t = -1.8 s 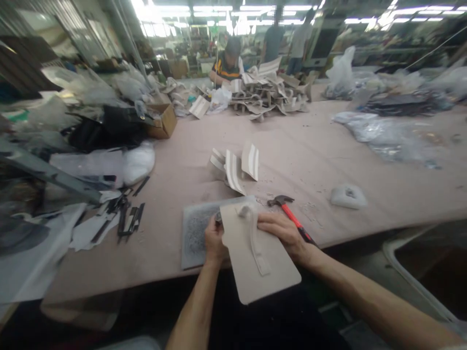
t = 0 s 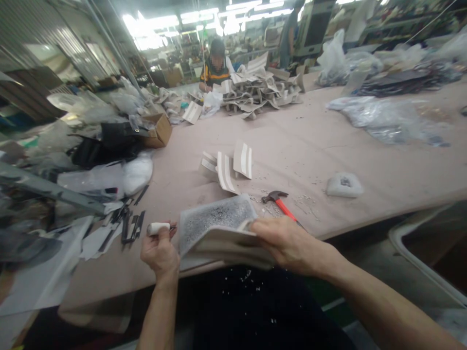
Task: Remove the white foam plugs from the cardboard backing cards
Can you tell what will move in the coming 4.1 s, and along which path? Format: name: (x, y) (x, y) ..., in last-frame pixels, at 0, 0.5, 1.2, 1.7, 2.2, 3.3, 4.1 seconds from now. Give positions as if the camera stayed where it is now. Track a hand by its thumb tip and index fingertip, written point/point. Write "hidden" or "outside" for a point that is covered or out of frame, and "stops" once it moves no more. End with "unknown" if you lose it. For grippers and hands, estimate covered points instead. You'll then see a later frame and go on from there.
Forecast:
claw hammer with red and black handle: (286, 210) (286, 210) (289, 213) (290, 220) (267, 220) (295, 217) (295, 217)
white-wrapped metal punch: (160, 228) (205, 219) (234, 220) (238, 222) (239, 224) (229, 216) (236, 217)
beige backing card with handle: (230, 247) (252, 264) (254, 260) (254, 261) (254, 264) (252, 265) (257, 262)
left hand: (168, 224)/(165, 225) (211, 220)/(209, 215) (240, 223)/(239, 220) (241, 226)/(243, 223) (240, 227)/(243, 228) (234, 217)/(232, 216) (242, 220)/(240, 217)
right hand: (260, 246)/(254, 252) (265, 257)/(253, 252) (291, 232)/(285, 223) (287, 226)/(286, 224) (279, 225)/(287, 232) (256, 254)/(246, 256) (247, 245)/(247, 239)

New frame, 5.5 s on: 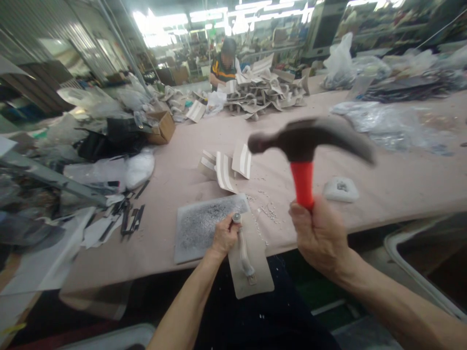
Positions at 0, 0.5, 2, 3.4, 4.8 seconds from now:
claw hammer with red and black handle: (304, 175) (277, 213) hidden (282, 216) hidden
white-wrapped metal punch: (236, 219) (238, 219) (221, 213) (231, 214) hidden
beige backing card with handle: (225, 172) (225, 172) (214, 167) (242, 248) hidden
left hand: (238, 224)/(241, 221) (240, 224)/(242, 221) (226, 213)/(225, 212) (233, 218)/(236, 216) unknown
right hand: (286, 211)/(290, 222) (283, 224)/(286, 226) (228, 176)/(228, 176) (289, 227)/(288, 225) unknown

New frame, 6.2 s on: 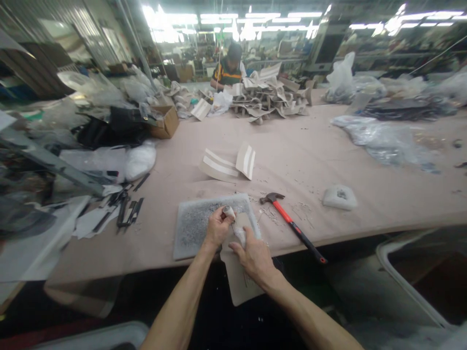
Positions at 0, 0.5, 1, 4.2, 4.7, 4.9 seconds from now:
claw hammer with red and black handle: (288, 221) (282, 212) (285, 222) (287, 216) stops
white-wrapped metal punch: (228, 212) (231, 215) (231, 215) (214, 209) (231, 205) (237, 208)
beige backing card with handle: (246, 160) (246, 160) (246, 160) (253, 189) (244, 258) (244, 256)
left hand: (235, 214)/(232, 210) (236, 218)/(235, 216) (234, 220)/(236, 218) (220, 210)/(217, 207) (237, 207)/(233, 203) (243, 209)/(240, 208)
right hand: (232, 243)/(242, 228) (277, 224)/(284, 220) (282, 221)/(284, 224) (255, 194)/(255, 198) (257, 259)/(251, 260) (261, 249)/(261, 243)

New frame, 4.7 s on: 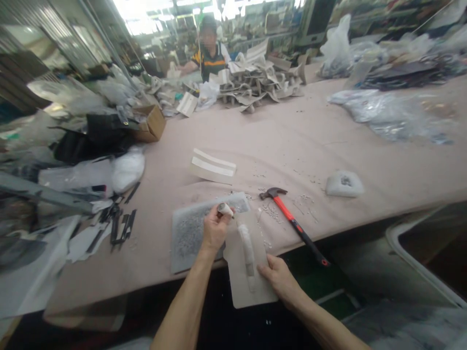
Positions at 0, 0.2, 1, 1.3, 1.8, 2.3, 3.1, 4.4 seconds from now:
claw hammer with red and black handle: (290, 218) (290, 218) (290, 218) (290, 218) (286, 201) (297, 191) (289, 218) (282, 210)
white-wrapped metal punch: (225, 210) (232, 212) (235, 215) (237, 214) (238, 219) (239, 220) (238, 218) (233, 214)
beige backing card with handle: (248, 260) (248, 257) (246, 250) (250, 255) (250, 259) (250, 258) (250, 261) (248, 253)
left hand: (231, 212)/(227, 207) (239, 214)/(236, 211) (240, 219)/(239, 215) (240, 221)/(242, 219) (240, 223)/(243, 221) (240, 224)/(243, 221) (243, 222)/(241, 216) (239, 218)/(239, 214)
right hand: (258, 266)/(253, 266) (262, 254)/(262, 246) (238, 254)/(235, 235) (275, 228)/(278, 217) (289, 220)/(294, 231) (292, 218)/(298, 228) (251, 256)/(246, 254) (288, 225)/(291, 222)

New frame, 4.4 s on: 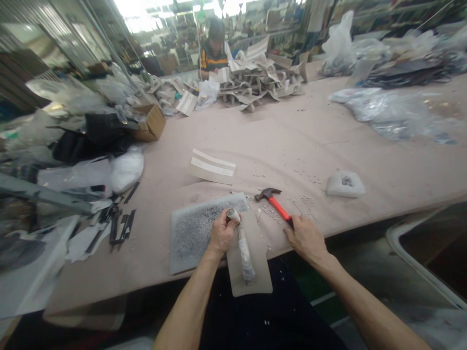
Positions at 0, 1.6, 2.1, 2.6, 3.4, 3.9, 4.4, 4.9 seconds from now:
claw hammer with red and black handle: (282, 211) (278, 206) (259, 189) (259, 189) (259, 189) (259, 189) (281, 209) (282, 223)
white-wrapped metal punch: (233, 215) (239, 220) (213, 221) (217, 222) (218, 219) (218, 216) (226, 219) (229, 221)
beige backing card with handle: (247, 254) (249, 259) (241, 230) hidden hidden hidden hidden hidden
beige backing card with handle: (213, 167) (213, 167) (213, 167) (206, 162) (210, 211) (248, 263) (244, 258) (244, 258)
left hand: (238, 219)/(238, 214) (241, 224)/(244, 222) (217, 218)/(219, 218) (220, 223)/(221, 218) unknown
right hand: (287, 226)/(291, 222) (276, 221)/(278, 215) (251, 213)/(247, 204) (198, 180)/(198, 172) (224, 189)/(215, 191) (253, 261)/(246, 259) (285, 228)/(281, 217) (280, 228)/(281, 227)

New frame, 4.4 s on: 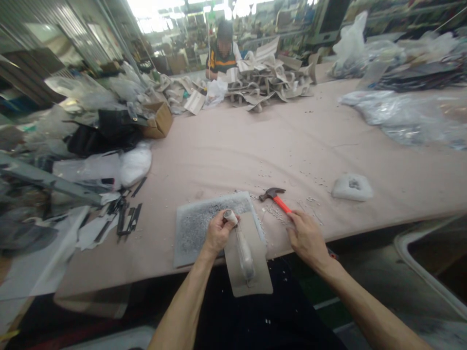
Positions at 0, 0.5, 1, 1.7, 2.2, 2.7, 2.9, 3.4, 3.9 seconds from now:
claw hammer with red and black handle: (286, 208) (287, 222) (270, 215) (277, 213) (291, 223) (291, 223) (291, 223) (286, 217) (271, 217)
white-wrapped metal punch: (231, 216) (233, 218) (236, 220) (236, 221) (208, 205) (227, 218) (227, 220) (229, 221) (233, 225)
beige backing card with handle: (247, 256) (246, 256) (246, 260) (246, 260) (246, 256) (246, 265) (243, 264) (247, 263) (248, 264)
left hand: (236, 219)/(235, 216) (237, 224)/(239, 220) (237, 224)/(240, 223) (237, 226)/(240, 222) (216, 206)/(213, 204) (234, 221)/(232, 218) (233, 223)/(232, 220) (235, 226)/(234, 222) (235, 230)/(238, 228)
right hand: (288, 228)/(285, 217) (284, 228)/(285, 227) (280, 222)/(292, 230) (282, 223)/(281, 219) (251, 250)/(247, 250) (236, 249)/(244, 230) (227, 256)/(236, 232) (290, 224)/(293, 224) (273, 232)/(280, 241)

